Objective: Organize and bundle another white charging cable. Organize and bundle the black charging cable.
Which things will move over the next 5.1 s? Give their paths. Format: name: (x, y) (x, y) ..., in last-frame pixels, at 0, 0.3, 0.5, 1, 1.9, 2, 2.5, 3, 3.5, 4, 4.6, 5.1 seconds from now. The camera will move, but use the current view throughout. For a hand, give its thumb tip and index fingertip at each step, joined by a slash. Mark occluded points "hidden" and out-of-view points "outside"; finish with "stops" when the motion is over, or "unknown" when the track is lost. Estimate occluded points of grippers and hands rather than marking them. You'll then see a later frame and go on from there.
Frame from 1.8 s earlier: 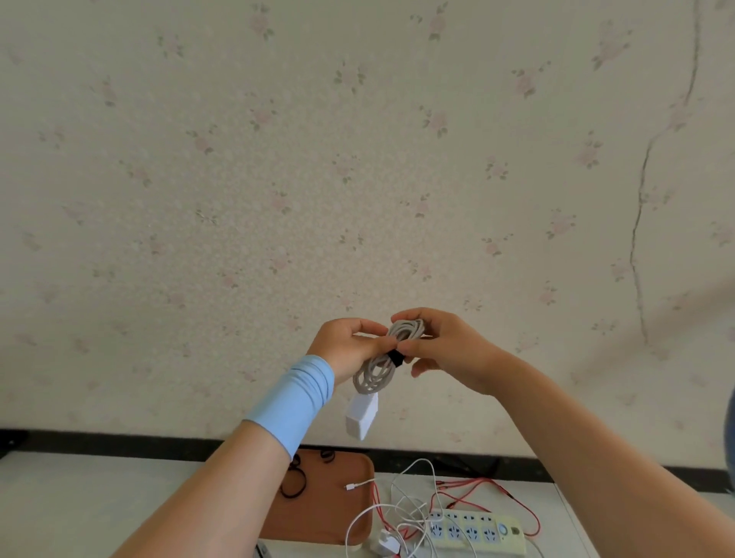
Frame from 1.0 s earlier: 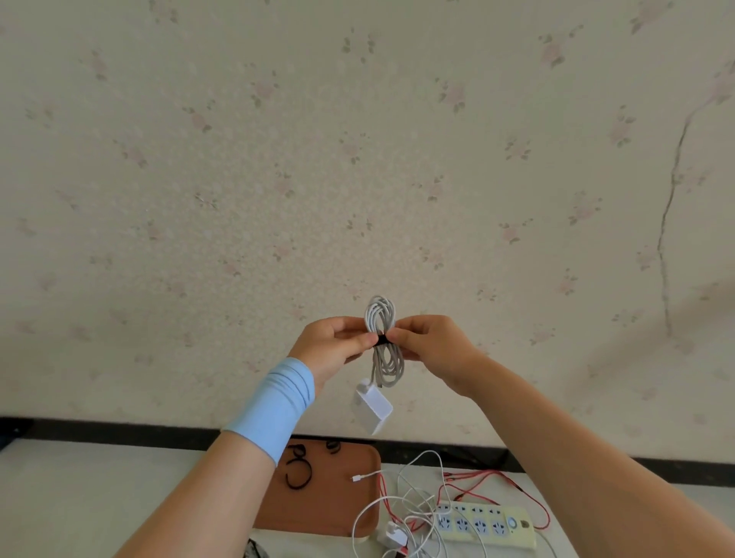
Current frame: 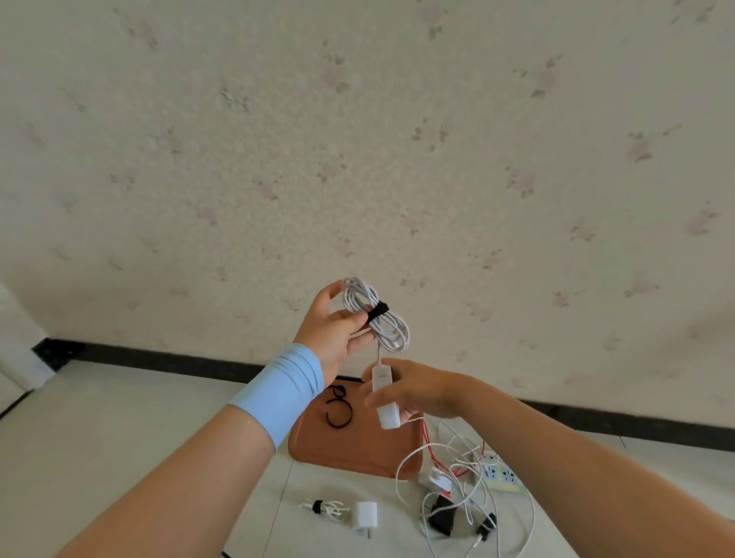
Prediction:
large white charger with strapped cable coil: (380, 339) (372, 392) (367, 434) (349, 499) (372, 510) (371, 509) (362, 504) (374, 510) stops
small white charger with strapped cable: (354, 514) (354, 514) (354, 514) (354, 514) (354, 514) (353, 539) (348, 509) (331, 514) stops
black charger with white cable: (487, 526) (487, 526) (487, 526) (487, 526) (487, 526) (487, 526) (487, 526) (487, 526) (487, 526) (474, 512) (484, 456) (513, 375)
left hand: (365, 318)/(354, 284) (332, 377)/(348, 375) (318, 424)/(334, 414) (318, 482)/(316, 486) (330, 517)/(358, 513) (341, 533)/(354, 524) (343, 520)/(337, 499) (387, 465)/(384, 469) (475, 499)/(491, 484) (469, 483)/(471, 479) (460, 444)/(466, 445) (493, 356)/(506, 360)
right hand: (366, 404)/(364, 384) (379, 435)/(393, 394) (384, 479)/(396, 433) (360, 528)/(363, 498) (384, 526)/(385, 498) (386, 524)/(379, 503) (391, 528)/(369, 498) (406, 487)/(398, 492) (519, 532)/(489, 504) (480, 521)/(471, 514) (513, 455)/(494, 442) (506, 399)/(521, 394)

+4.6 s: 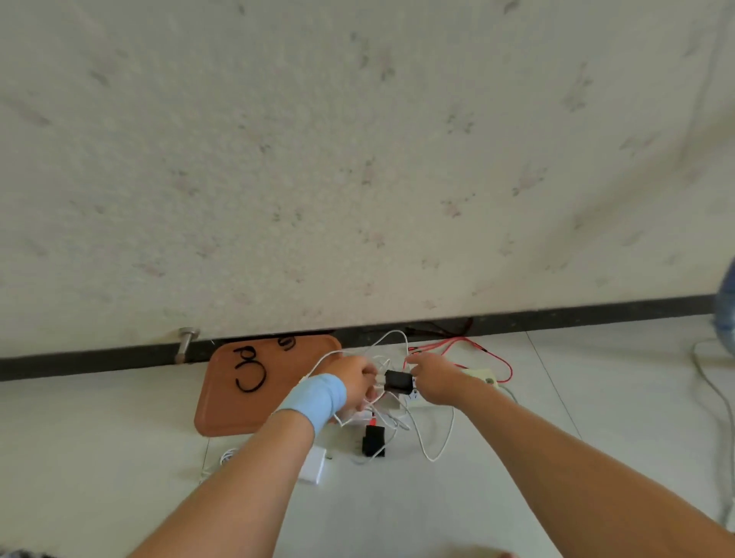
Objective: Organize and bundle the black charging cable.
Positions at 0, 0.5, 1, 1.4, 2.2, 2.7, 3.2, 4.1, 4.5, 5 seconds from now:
black charger with white cable: (397, 382) (397, 300) (435, 185) (419, 247) (428, 206) (437, 300) (440, 236) (418, 267) (426, 282) (449, 263)
white charger with loose white cable: (358, 414) (358, 414) (359, 428) (374, 429) (386, 421) (378, 407) (406, 374) (410, 315) (411, 298) (412, 267)
left hand: (367, 379)/(376, 378) (366, 284)/(381, 285) (375, 289)/(373, 307) (370, 145)/(391, 162) (411, 194)/(411, 234) (370, 94)/(395, 128) (385, 329)/(380, 322) (376, 246)/(398, 262) (353, 243)/(363, 250) (380, 256)/(373, 261)
right hand: (422, 375)/(406, 367) (386, 329)/(404, 319) (419, 158)/(432, 213) (408, 234)/(389, 231) (415, 138)/(400, 177) (384, 298)/(373, 290) (406, 185)/(401, 219) (384, 301)/(405, 274) (389, 279)/(413, 271) (388, 235)/(425, 248)

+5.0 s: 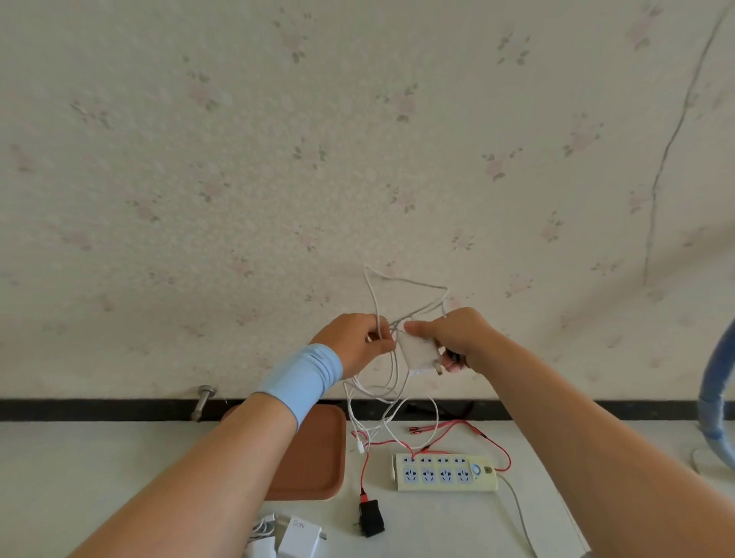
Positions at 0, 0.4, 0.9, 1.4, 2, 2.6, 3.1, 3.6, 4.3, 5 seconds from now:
black charger with white cable: (450, 354) (446, 349) (429, 351) (447, 353) (453, 341) (415, 371) (406, 370) (435, 352) (440, 299) (445, 298)
white charger with loose white cable: (418, 350) (418, 338) (380, 326) (398, 332) (367, 406) (372, 434) (375, 445) (370, 449) (372, 478) (383, 489)
left hand: (395, 344)/(389, 347) (401, 350)/(425, 337) (393, 324)/(389, 306) (402, 351)/(409, 328) (355, 405)/(369, 390) (360, 435)/(371, 419) (383, 430)/(395, 413) (392, 338)/(399, 353) (398, 325)/(414, 312) (389, 256)/(404, 273)
right hand: (402, 327)/(431, 340) (422, 306)/(425, 330) (404, 335)/(394, 341) (418, 334)/(418, 343) (449, 305)/(439, 319) (395, 343)/(395, 354) (383, 344)/(383, 353) (424, 334)/(425, 340) (420, 254)/(405, 275) (429, 269)/(404, 262)

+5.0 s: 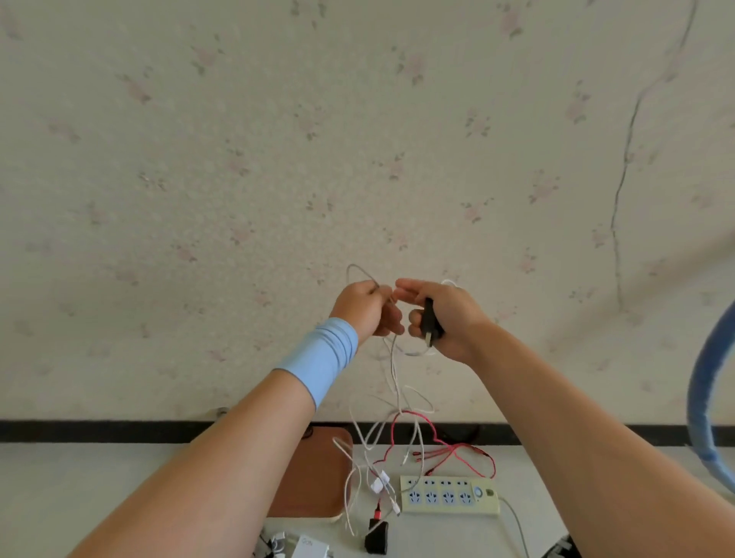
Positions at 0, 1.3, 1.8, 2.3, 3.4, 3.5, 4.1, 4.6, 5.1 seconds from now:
black charger with white cable: (428, 321) (427, 354) (426, 345) (435, 323) (436, 350) (439, 357) (445, 341) (437, 337) (444, 342)
white charger with loose white cable: (378, 481) (389, 498) stops
black charger with red cable: (377, 534) (371, 529) (362, 508) (375, 487) (394, 481) stops
left hand: (382, 288)/(395, 301) (403, 294)/(399, 313) (391, 286)/(388, 308) (411, 345)/(411, 328) (394, 294)/(398, 306) (379, 279)/(384, 291) (390, 368)/(399, 362) (406, 324)/(413, 333) (375, 335)/(380, 326)
right hand: (415, 298)/(395, 292) (403, 333)/(393, 333) (387, 326)/(396, 325) (411, 282)/(421, 300) (397, 327)/(390, 331) (391, 341)/(388, 338) (409, 316)/(419, 323) (397, 308)/(405, 309) (425, 311)/(415, 314)

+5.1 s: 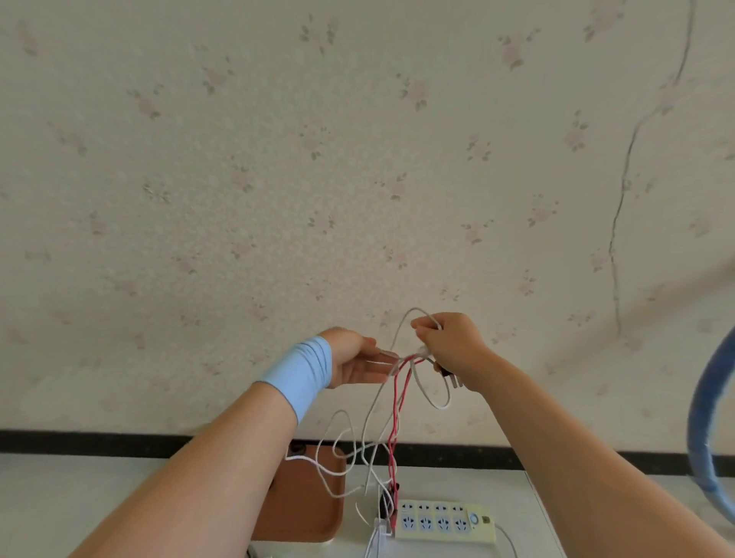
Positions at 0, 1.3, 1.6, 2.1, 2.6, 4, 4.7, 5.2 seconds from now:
black charger with white cable: (442, 364) (448, 367) (449, 375) (449, 380) (440, 380) (445, 343) (425, 353) (423, 373)
black charger with red cable: (389, 500) (385, 500) (387, 505) (387, 504) (388, 508) (379, 520) stops
left hand: (373, 354)/(378, 345) (385, 316)/(389, 309) (366, 301)/(372, 300) (365, 296)/(367, 287) (374, 310)/(374, 299) (417, 386)/(401, 378) (405, 321)/(410, 332) (385, 332)/(376, 314)
right hand: (424, 331)/(414, 334) (400, 339)/(401, 337) (394, 353)/(403, 359) (399, 358)/(400, 364) (389, 357)/(397, 368) (426, 302)/(421, 315) (405, 309)/(384, 324) (392, 337)/(374, 352)

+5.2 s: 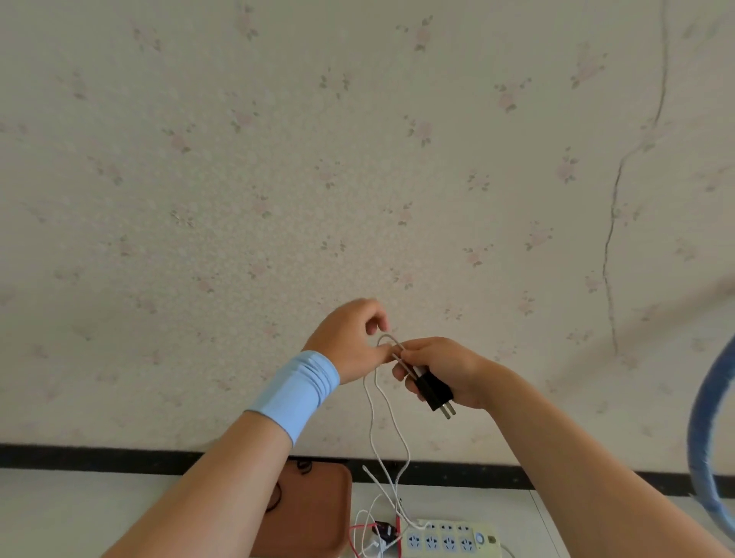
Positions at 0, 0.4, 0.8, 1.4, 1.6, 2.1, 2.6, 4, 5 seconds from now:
black charger with white cable: (431, 388) (436, 401) (460, 376) (428, 427) (449, 441) (448, 384) (460, 362) (439, 392) (439, 405)
left hand: (395, 349)/(387, 332) (389, 358)/(386, 363) (374, 359)/(360, 382) (355, 289)/(357, 304) (340, 286)/(343, 311) (354, 294)/(354, 307) (400, 365)/(406, 377) (389, 315)/(402, 327) (340, 288)/(350, 297)
right hand: (401, 354)/(384, 367) (403, 379)/(375, 374) (440, 341)/(435, 343) (353, 414)/(356, 416) (371, 442)/(385, 457) (407, 333)/(402, 350) (442, 310)/(430, 319) (397, 358)/(388, 369) (381, 381)/(370, 369)

